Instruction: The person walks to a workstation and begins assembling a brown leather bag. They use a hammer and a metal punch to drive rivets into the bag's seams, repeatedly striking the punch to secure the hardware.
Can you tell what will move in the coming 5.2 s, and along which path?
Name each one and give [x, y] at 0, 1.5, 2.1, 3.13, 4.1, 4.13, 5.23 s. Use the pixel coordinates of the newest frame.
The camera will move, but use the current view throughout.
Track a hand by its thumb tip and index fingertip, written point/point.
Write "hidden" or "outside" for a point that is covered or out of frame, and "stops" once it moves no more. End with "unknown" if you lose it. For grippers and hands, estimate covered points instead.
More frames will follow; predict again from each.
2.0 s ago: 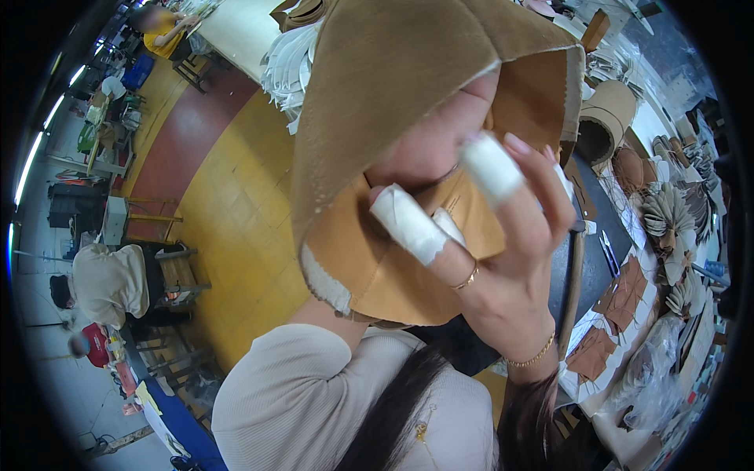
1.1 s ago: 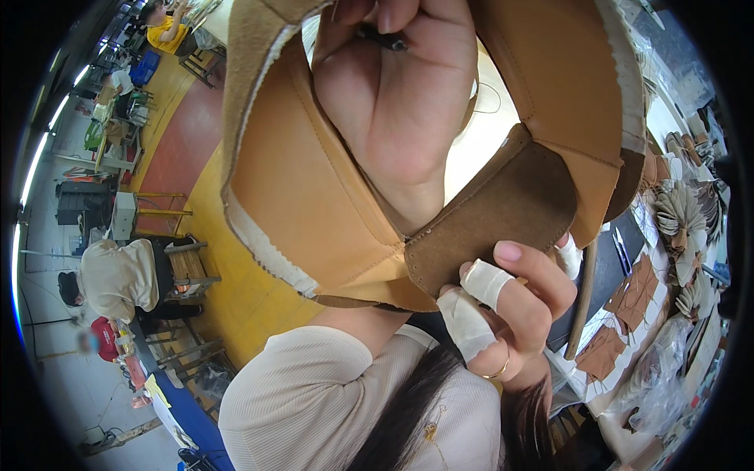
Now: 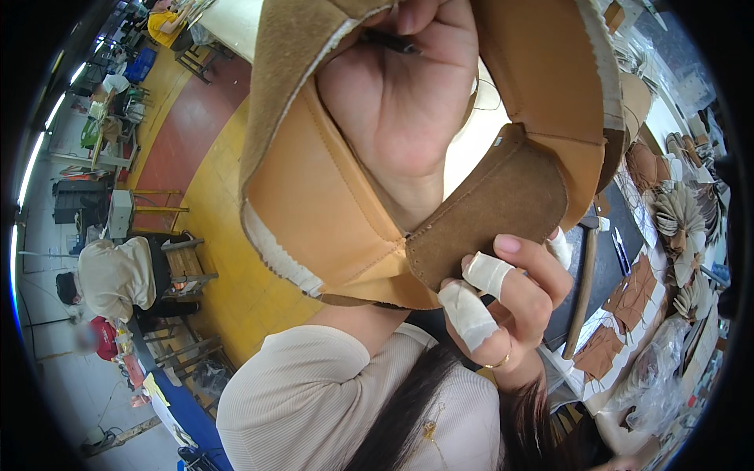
brown suede upper with tan lining: [430, 165] [282, 39] [391, 123] [541, 83] [519, 185] [519, 186] [524, 180]
second brown suede upper: hidden [466, 118] [430, 78] stops
metal punch with taped grip: [391, 42] [202, 32] [290, 97] hidden [465, 260] [465, 260] hidden
left hand: [283, 8]/outside [222, 25]/[220, 34] [329, 61]/[332, 84] [516, 28]/[486, 27] [465, 223]/[484, 205] [467, 220]/[485, 202] [513, 183]/[519, 180]
right hand: [440, 293]/[445, 312] [518, 72]/[525, 51] [440, 118]/[449, 61] [624, 110]/[608, 87] [505, 244]/[508, 222] [503, 245]/[507, 222] [498, 236]/[504, 213]

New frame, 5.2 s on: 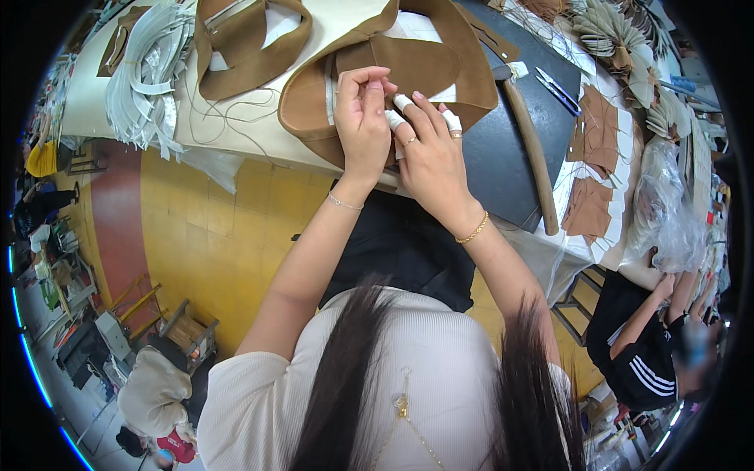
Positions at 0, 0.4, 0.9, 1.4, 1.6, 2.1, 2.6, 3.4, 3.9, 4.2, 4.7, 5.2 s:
brown suede upper with tan lining: [389, 71] [391, 76] [391, 76] [391, 76] [391, 76] [391, 76] [391, 76] [381, 90] stops
metal punch with taped grip: hidden hidden hidden [394, 170] [352, 176] [337, 113] [343, 111] [322, 117] [323, 129] [314, 118] stops
left hand: [377, 81]/[384, 73] [388, 80]/[393, 69] [383, 78]/[390, 69] [349, 166]/[384, 181] [341, 160]/[372, 165] [358, 109]/[352, 108] [365, 109]/[354, 113] [339, 110]/[336, 118] [340, 123]/[338, 125] [330, 113]/[327, 116] [336, 113]/[332, 119] [334, 109]/[334, 117]
right hand: [401, 143]/[391, 117] [413, 230]/[407, 218] [408, 214]/[410, 207] [415, 221]/[421, 212] [398, 224]/[391, 215] [533, 139]/[537, 126] [534, 139]/[539, 124] [392, 119]/[378, 85] [386, 138]/[373, 81] [377, 126]/[358, 70] [513, 73]/[518, 53] [456, 104]/[458, 88]

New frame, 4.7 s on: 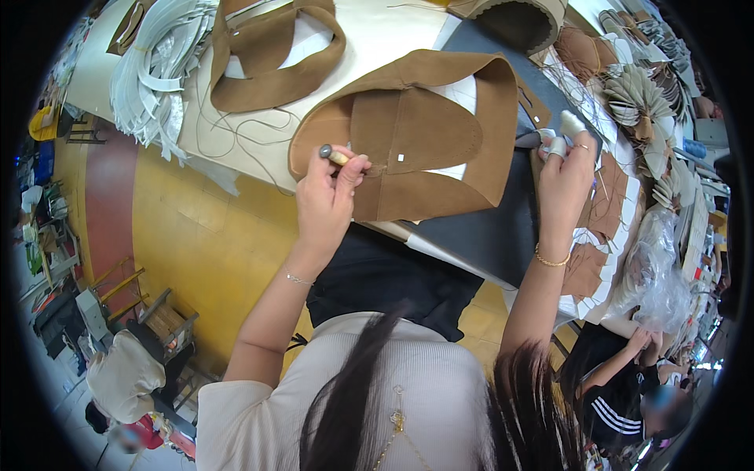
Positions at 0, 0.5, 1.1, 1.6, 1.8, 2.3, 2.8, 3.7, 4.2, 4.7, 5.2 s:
metal punch with taped grip: [339, 158] [338, 154] [347, 160] [350, 155] [350, 157] [361, 164] [368, 152] [378, 150] [384, 149] [388, 154] [388, 158]
wooden-handled hammer: [531, 159] [531, 159] [531, 159] [531, 159] [531, 159] [531, 159] [566, 185] [359, 335] outside hidden [371, 265]
left hand: [358, 156]/[351, 158] [357, 152]/[354, 157] [365, 159]/[355, 166] [369, 155]/[361, 159] [369, 157]/[362, 160] [379, 167]/[367, 165] [383, 160]/[370, 162] [393, 159]/[379, 157] [393, 160]/[379, 154] stops
right hand: [541, 140]/[551, 119] [480, 163]/[483, 143] [492, 165]/[496, 150] [489, 168]/[500, 166] [489, 167]/[500, 169] [488, 172]/[502, 171] [560, 197]/[568, 179] [468, 224]/[472, 184] [499, 202]/[543, 135] [496, 225]/[526, 152] [450, 220]/[461, 178]

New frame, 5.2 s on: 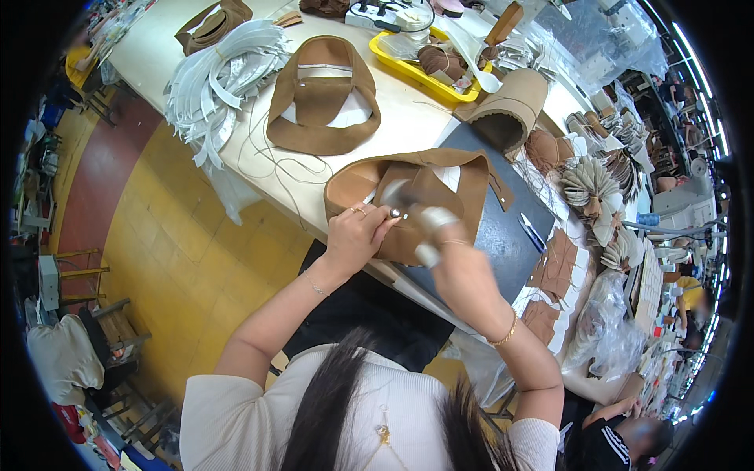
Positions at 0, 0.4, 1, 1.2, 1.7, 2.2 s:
metal punch with taped grip: [392, 214] [375, 204] [311, 163] [362, 196] [366, 201] [379, 212]
wooden-handled hammer: [426, 218] [443, 234] [412, 247] [418, 248] stops
left hand: [394, 220]/[386, 214] [387, 212]/[376, 211] [331, 167]/[331, 163] [377, 200]/[373, 200] [382, 204]/[374, 206] [388, 216]/[381, 213]
right hand: [438, 253]/[448, 226] [439, 261]/[454, 234] [419, 270]/[425, 256] [420, 273]/[429, 256] stops

